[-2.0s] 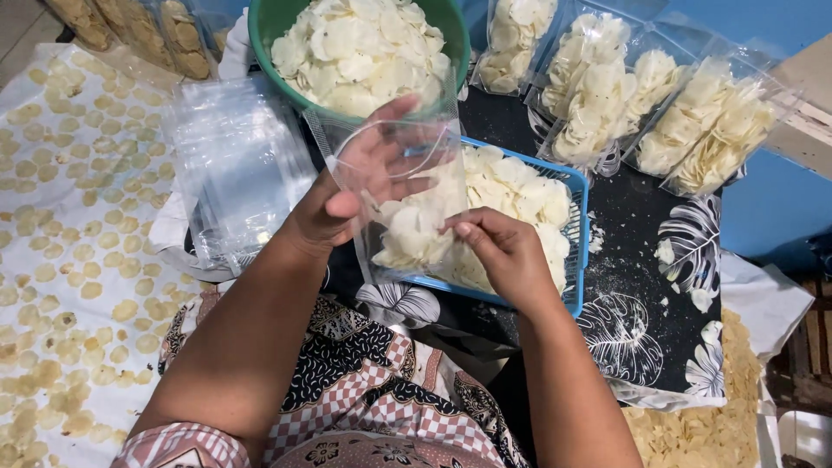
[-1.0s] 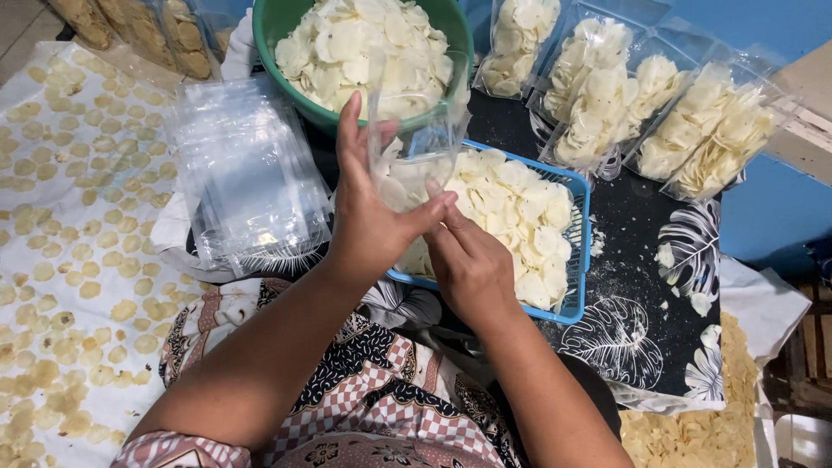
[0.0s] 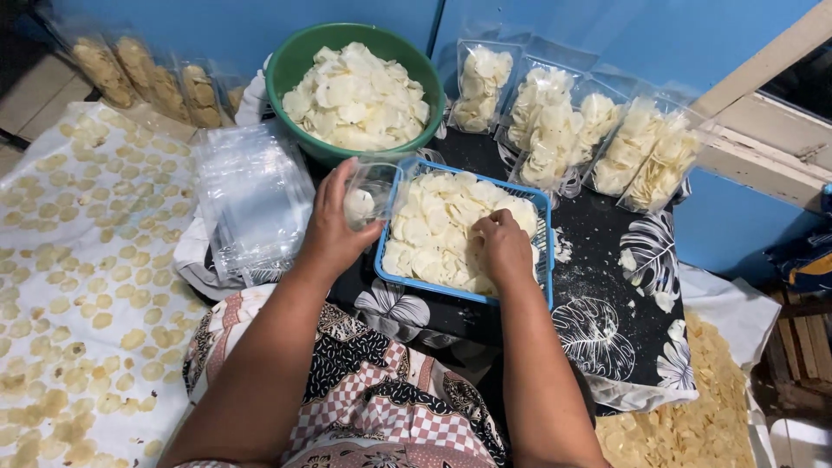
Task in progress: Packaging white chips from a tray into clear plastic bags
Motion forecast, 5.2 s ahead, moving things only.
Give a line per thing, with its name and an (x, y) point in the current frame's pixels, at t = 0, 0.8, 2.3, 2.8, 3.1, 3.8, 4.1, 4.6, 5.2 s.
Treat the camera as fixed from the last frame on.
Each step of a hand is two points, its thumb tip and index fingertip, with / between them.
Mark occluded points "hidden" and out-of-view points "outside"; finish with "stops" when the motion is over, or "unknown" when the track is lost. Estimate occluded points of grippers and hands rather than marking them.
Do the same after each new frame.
clear plastic bag with chips: (374, 195) (403, 209) (395, 208) (393, 203) (389, 202) (396, 211) stops
white chip: hidden hidden hidden hidden hidden (498, 206) (438, 216) hidden hidden
left hand: (377, 221)/(352, 159) (399, 237)/(386, 173) (396, 231)/(381, 169) (394, 227)/(379, 166) (391, 224)/(373, 163) (396, 234)/(383, 171) stops
right hand: (478, 243)/(475, 234) (446, 209)/(439, 203) (463, 213)/(458, 217) (506, 208)/(499, 210) (513, 243)/(509, 233) (509, 212)/(508, 206) (458, 220)/(452, 218) (459, 217)/(449, 213) (489, 246)/(484, 231)

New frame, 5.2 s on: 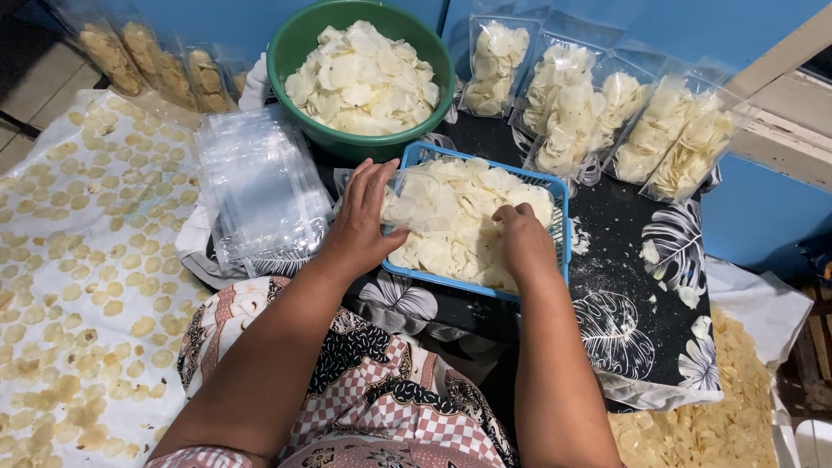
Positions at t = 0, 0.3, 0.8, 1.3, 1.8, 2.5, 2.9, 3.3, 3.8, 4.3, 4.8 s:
right hand: (501, 238)/(497, 221) (499, 227)/(500, 222) (497, 225)/(500, 220) (465, 214)/(460, 212) (478, 219)/(473, 211) (466, 262)/(467, 249) (463, 263)/(464, 256) (471, 238)/(469, 232) (476, 207)/(474, 201) (497, 201)/(487, 193) (495, 273)/(493, 268)

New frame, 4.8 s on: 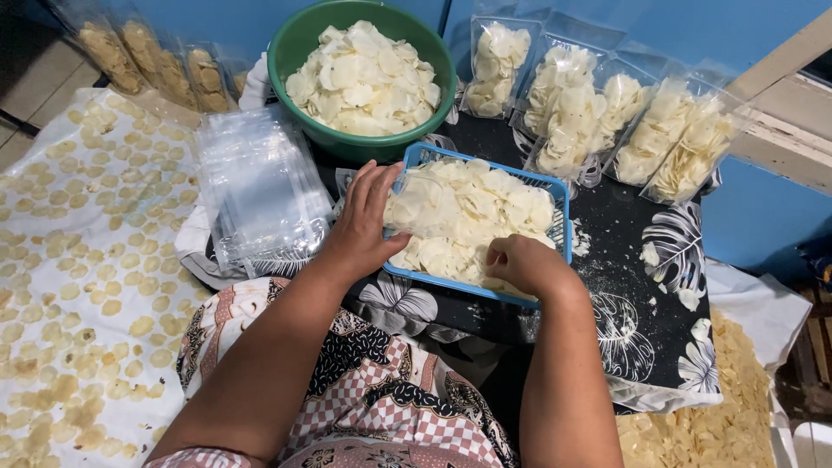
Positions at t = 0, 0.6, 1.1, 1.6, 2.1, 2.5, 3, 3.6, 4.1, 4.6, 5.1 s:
clear plastic bag with chips: (406, 203) (406, 202) (405, 202) (403, 205) (340, 175) (363, 178) (376, 181) (403, 204) stops
left hand: (406, 231)/(400, 164) (405, 232)/(399, 164) (405, 232)/(398, 165) (405, 231)/(400, 163) (365, 188)/(313, 133) (383, 205)/(343, 146) (388, 209)/(353, 146) (406, 233)/(401, 166) stops
right hand: (495, 274)/(493, 269) (501, 257)/(502, 251) (518, 210)/(521, 197) (473, 218)/(465, 206) (524, 200)/(512, 188) (512, 210)/(499, 202) (480, 276)/(482, 274) (498, 208)/(488, 202) (506, 204)/(483, 193) (545, 232)/(536, 222) (494, 238)/(493, 219)

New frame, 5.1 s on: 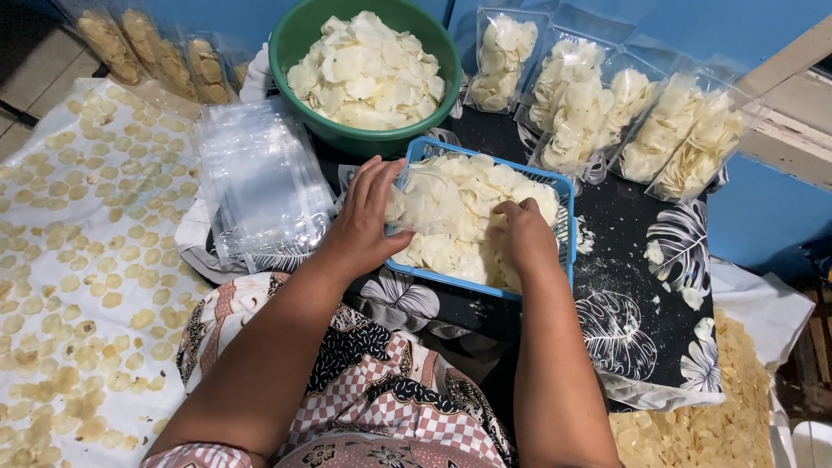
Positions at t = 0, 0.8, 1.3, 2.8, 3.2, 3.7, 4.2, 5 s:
clear plastic bag with chips: (406, 198) (405, 198) (408, 200) (409, 200) (409, 199) (409, 200) (401, 190) (362, 172)
white chip: hidden (494, 199) (446, 213) hidden hidden hidden hidden hidden
left hand: (409, 227)/(401, 159) (409, 229)/(402, 160) (409, 232)/(407, 162) (410, 232)/(401, 160) (411, 230)/(403, 161) (411, 232)/(404, 160) (405, 220)/(380, 149) (383, 197)/(341, 136)
right hand: (497, 233)/(497, 214) (508, 201)/(513, 194) (463, 210)/(459, 207) (496, 242)/(489, 239) (489, 244)/(488, 243) (493, 202)/(485, 202) (476, 203)/(477, 180) (501, 198)/(501, 175)

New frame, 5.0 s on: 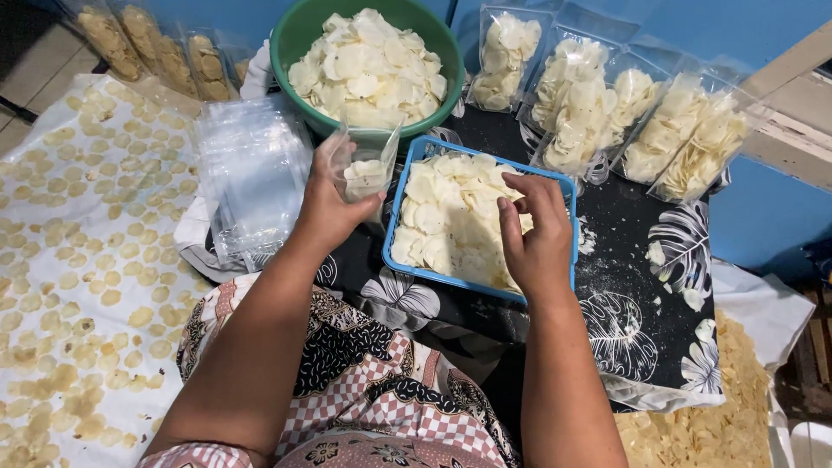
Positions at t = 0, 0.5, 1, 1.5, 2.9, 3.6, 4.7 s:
clear plastic bag with chips: (364, 169) (379, 177) (406, 195) (402, 191) (408, 195) stops
left hand: (384, 195)/(343, 133) (391, 210)/(356, 145) (413, 215)/(395, 153) (403, 223)/(387, 150) (407, 227)/(395, 156) stops
right hand: (504, 197)/(504, 175) (566, 209)/(563, 201) (522, 223)/(528, 202) (519, 200)/(519, 197) (492, 245)/(484, 228) (518, 190)/(516, 191) (556, 202)/(555, 194)

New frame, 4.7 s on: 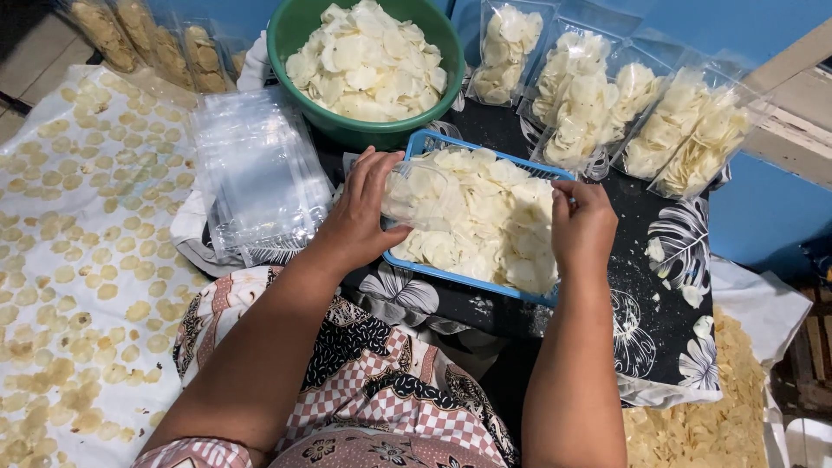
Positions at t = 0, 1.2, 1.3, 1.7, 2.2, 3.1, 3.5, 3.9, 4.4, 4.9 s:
clear plastic bag with chips: (411, 194) (411, 195) (412, 196) (414, 196) (395, 176) (370, 156) (396, 174) (382, 190) (368, 184) (401, 179)
white chip: hidden (488, 188) (466, 201) hidden hidden hidden hidden hidden hidden hidden
left hand: (405, 225)/(400, 152) (407, 226)/(401, 155) (407, 226)/(401, 156) (407, 224)/(403, 155) (399, 208)/(374, 134) (392, 185)/(338, 126) (424, 224)/(378, 133) (367, 172)/(371, 170) (334, 156)/(340, 161) (404, 209)/(382, 154)
right hand: (558, 196)/(557, 189) (508, 193)/(506, 187) (487, 204)/(484, 200) (452, 214)/(440, 211) (517, 203)/(511, 194) (419, 232)/(415, 191) (418, 204)/(411, 205) (403, 210)/(398, 213) (390, 234)/(388, 202) (428, 213)/(420, 200)

